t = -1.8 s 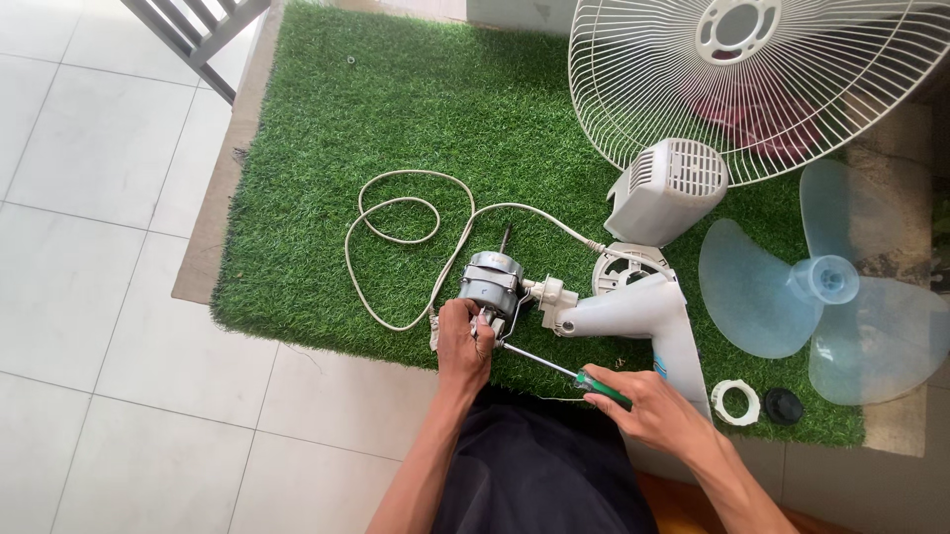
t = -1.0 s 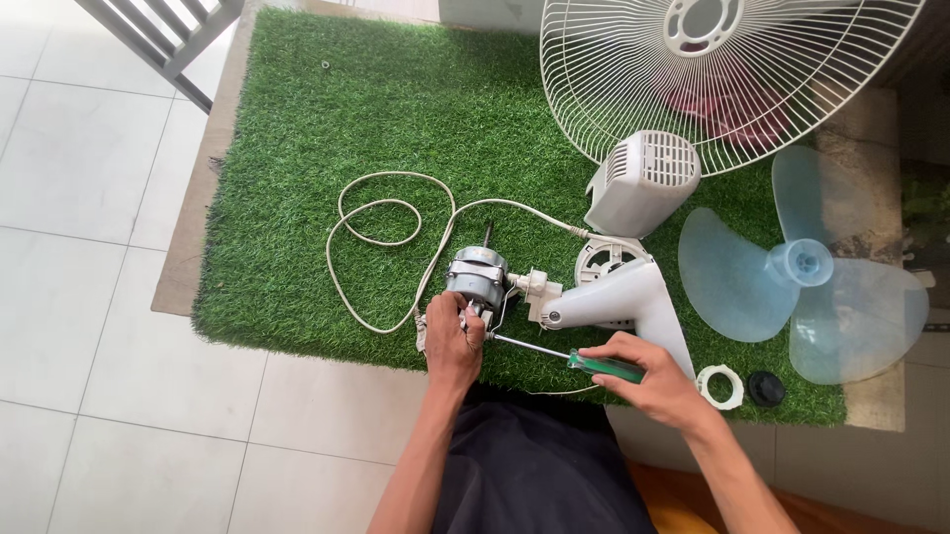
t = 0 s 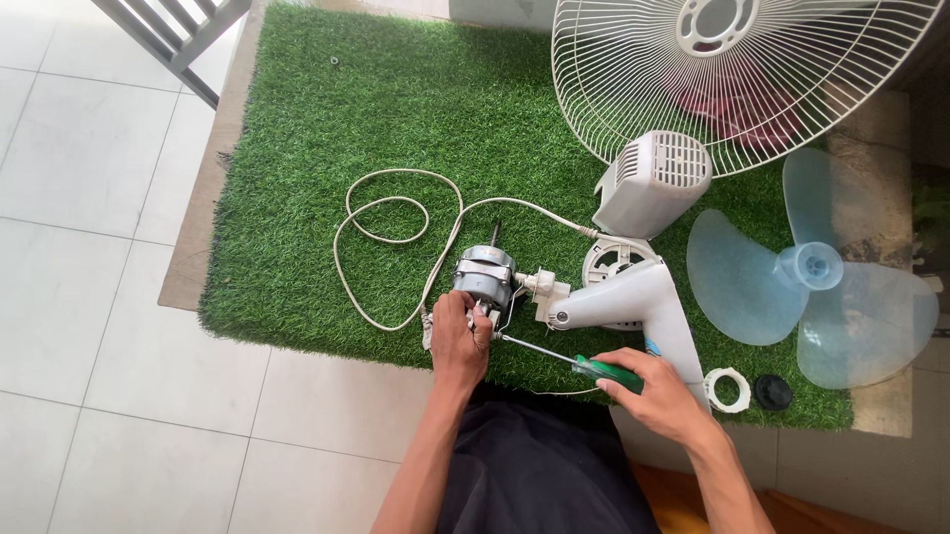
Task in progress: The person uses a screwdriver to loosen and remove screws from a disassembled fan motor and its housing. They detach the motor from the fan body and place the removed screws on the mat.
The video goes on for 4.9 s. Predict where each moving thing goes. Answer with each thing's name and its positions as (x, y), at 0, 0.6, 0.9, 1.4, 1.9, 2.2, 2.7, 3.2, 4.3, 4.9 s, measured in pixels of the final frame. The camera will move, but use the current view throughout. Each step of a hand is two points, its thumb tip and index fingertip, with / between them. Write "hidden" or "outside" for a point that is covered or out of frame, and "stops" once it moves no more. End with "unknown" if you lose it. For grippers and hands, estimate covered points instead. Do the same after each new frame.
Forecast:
right hand: (599, 384)/(595, 361) (595, 386)/(586, 353) (591, 387)/(590, 354) (597, 377)/(591, 349) (596, 383)/(587, 350) (587, 383)/(586, 350) (591, 377)/(582, 347) (589, 383)/(583, 351) (585, 378)/(578, 353) (586, 376)/(575, 353)

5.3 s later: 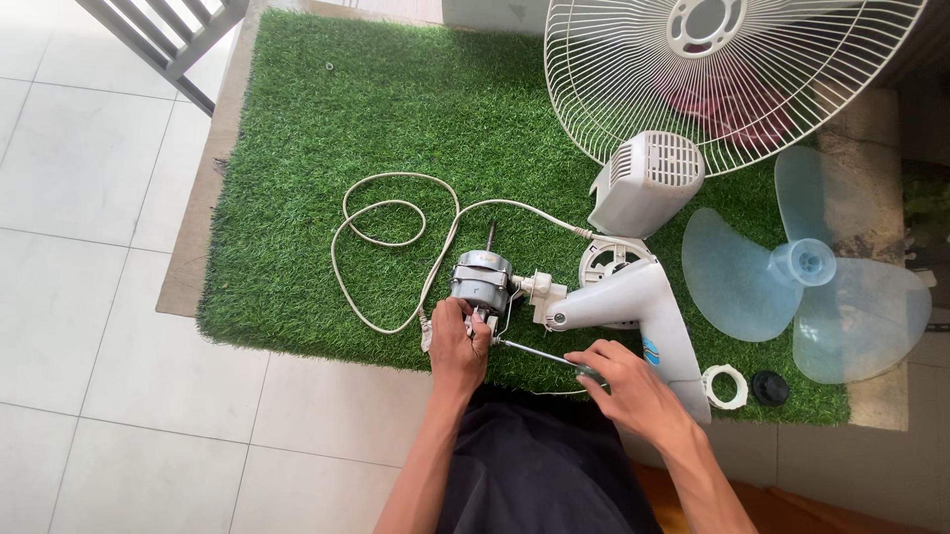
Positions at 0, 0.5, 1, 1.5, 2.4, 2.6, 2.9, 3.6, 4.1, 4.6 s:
green-handled screwdriver: (574, 365) (574, 366) (575, 366) (574, 365) (572, 382) (572, 388) (578, 396) (659, 397) (603, 379) (595, 369)
white fan body stand: (641, 298) (641, 298) (641, 298) (641, 298) (641, 298) (641, 298) (641, 298) (648, 286) (649, 276) (649, 276)
white oscillation gearbox: (479, 320) (479, 320) (478, 321) (479, 323) (479, 332) (480, 335) (484, 337) (485, 337) (495, 338) (493, 339)
left hand: (480, 315)/(468, 313) (478, 315)/(468, 313) (480, 316)/(468, 314) (479, 318)/(467, 315) (502, 352)/(495, 319) (502, 354)/(495, 320) (505, 356)/(496, 321) (508, 352)/(497, 321) (520, 352)/(506, 321) (517, 355)/(501, 325)
right hand: (580, 381)/(570, 358) (577, 383)/(570, 356) (579, 376)/(572, 354) (573, 379)/(567, 357) (563, 392)/(562, 370) (561, 399)/(560, 375) (569, 404)/(571, 382) (656, 398)/(659, 371) (600, 389)/(591, 371) (584, 371)/(575, 353)

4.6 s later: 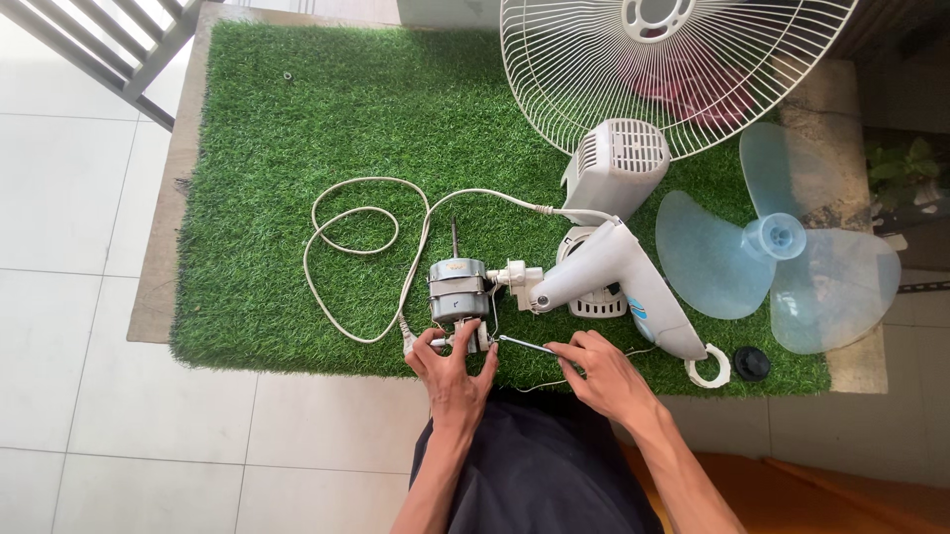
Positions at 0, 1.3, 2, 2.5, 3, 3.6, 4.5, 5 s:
green-handled screwdriver: (572, 359) (574, 337) (576, 340) (575, 339) (558, 352) (531, 351) (562, 358) (586, 374)
small white plastic piece with screw: hidden hidden hidden hidden hidden hidden (526, 353) (542, 373)
left hand: (494, 352)/(475, 324) (489, 350)/(493, 324) (497, 350)/(493, 326) (495, 347)/(490, 333) (497, 350)/(489, 333) (493, 353)/(487, 336) (516, 370)/(512, 339) (535, 386)/(530, 365)
right hand: (562, 362)/(551, 345) (561, 343)/(553, 335) (564, 345)/(563, 340) (564, 344)/(564, 339) (543, 351)/(545, 346) (500, 342)/(497, 344) (533, 355)/(523, 349) (552, 381)/(542, 368)

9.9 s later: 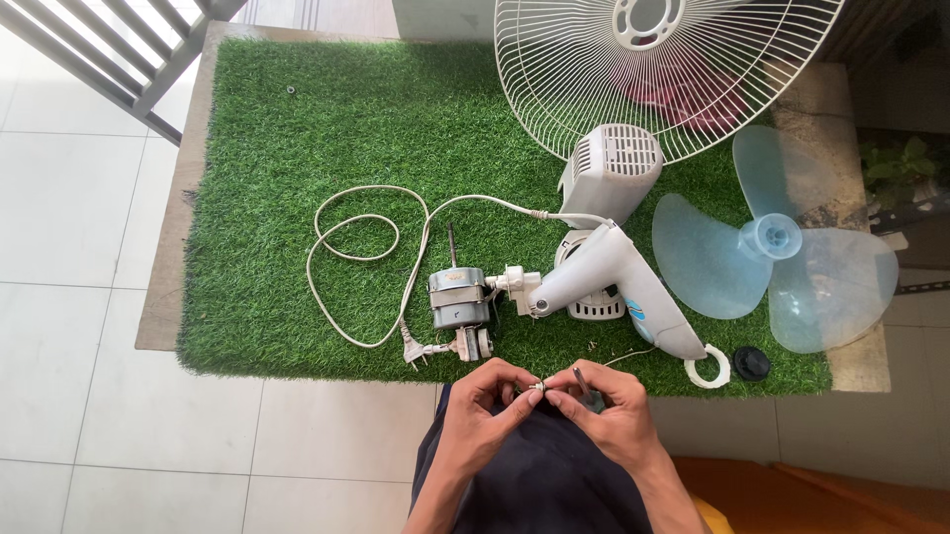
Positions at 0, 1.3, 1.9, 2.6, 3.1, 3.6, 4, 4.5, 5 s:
green-handled screwdriver: (588, 393) (638, 388) (611, 357) (602, 373) (584, 389) (572, 390) (563, 358) (592, 311) (540, 301)
silver fan motor: (459, 298) (459, 298) (459, 298) (459, 298) (459, 298) (459, 298) (459, 298) (450, 286) (444, 286)
white oscillation gearbox: (471, 344) (471, 344) (471, 344) (471, 344) (471, 344) (471, 344) (464, 343) (456, 333) (449, 330)
small white plastic piece with screw: (539, 387) (604, 371) (590, 344) stops
left hand: (538, 395)/(534, 383) (562, 411)/(571, 406) (626, 500)/(638, 499) (617, 502)/(618, 490) (612, 518)/(615, 500) (491, 378)/(448, 349) (497, 352)/(445, 332) (480, 338)/(444, 324) (479, 331)/(438, 320)
right hand: (551, 397)/(552, 383) (607, 382)/(609, 365) (598, 352)/(604, 338) (584, 378)/(584, 359) (568, 398)/(564, 382) (562, 396)/(549, 380) (551, 370)/(551, 359) (577, 322)/(584, 311) (530, 322)/(542, 298)

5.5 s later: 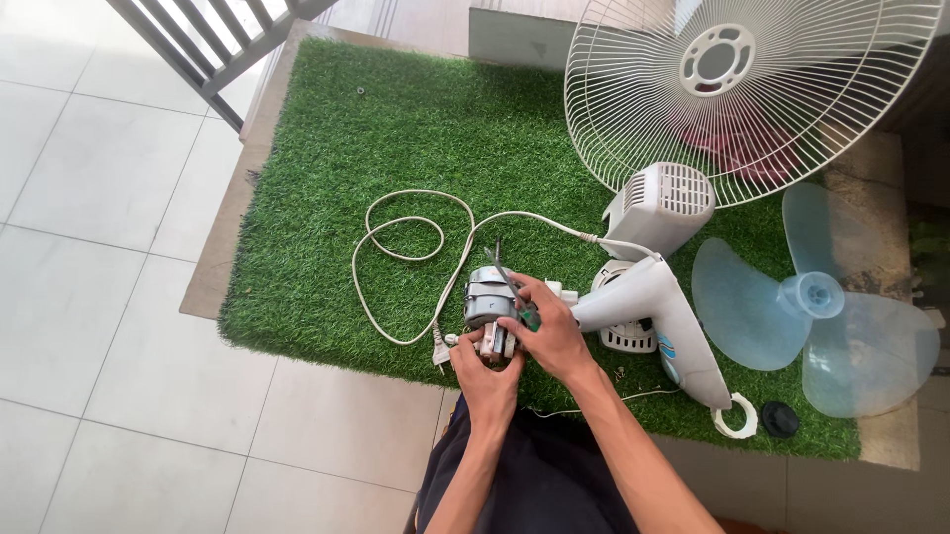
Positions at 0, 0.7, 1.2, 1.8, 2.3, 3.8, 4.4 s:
green-handled screwdriver: (518, 298) (539, 288) (537, 289) (538, 318) (597, 393) (625, 410) (600, 412)
white oscillation gearbox: (496, 341) (495, 342) (478, 364) (437, 363) (517, 315) (579, 230) (579, 230)
left hand: (522, 347)/(485, 334) (522, 346)/(488, 338) (497, 378)/(472, 353) (452, 373)/(434, 344) (517, 335)/(518, 288) (563, 209)/(572, 189) (509, 340)/(476, 272)
right hand: (498, 323)/(513, 274) (502, 310)/(532, 289) (503, 312)/(532, 293) (507, 332)/(533, 320) (575, 400)/(579, 385) (613, 422)/(605, 394) (589, 426)/(580, 396)

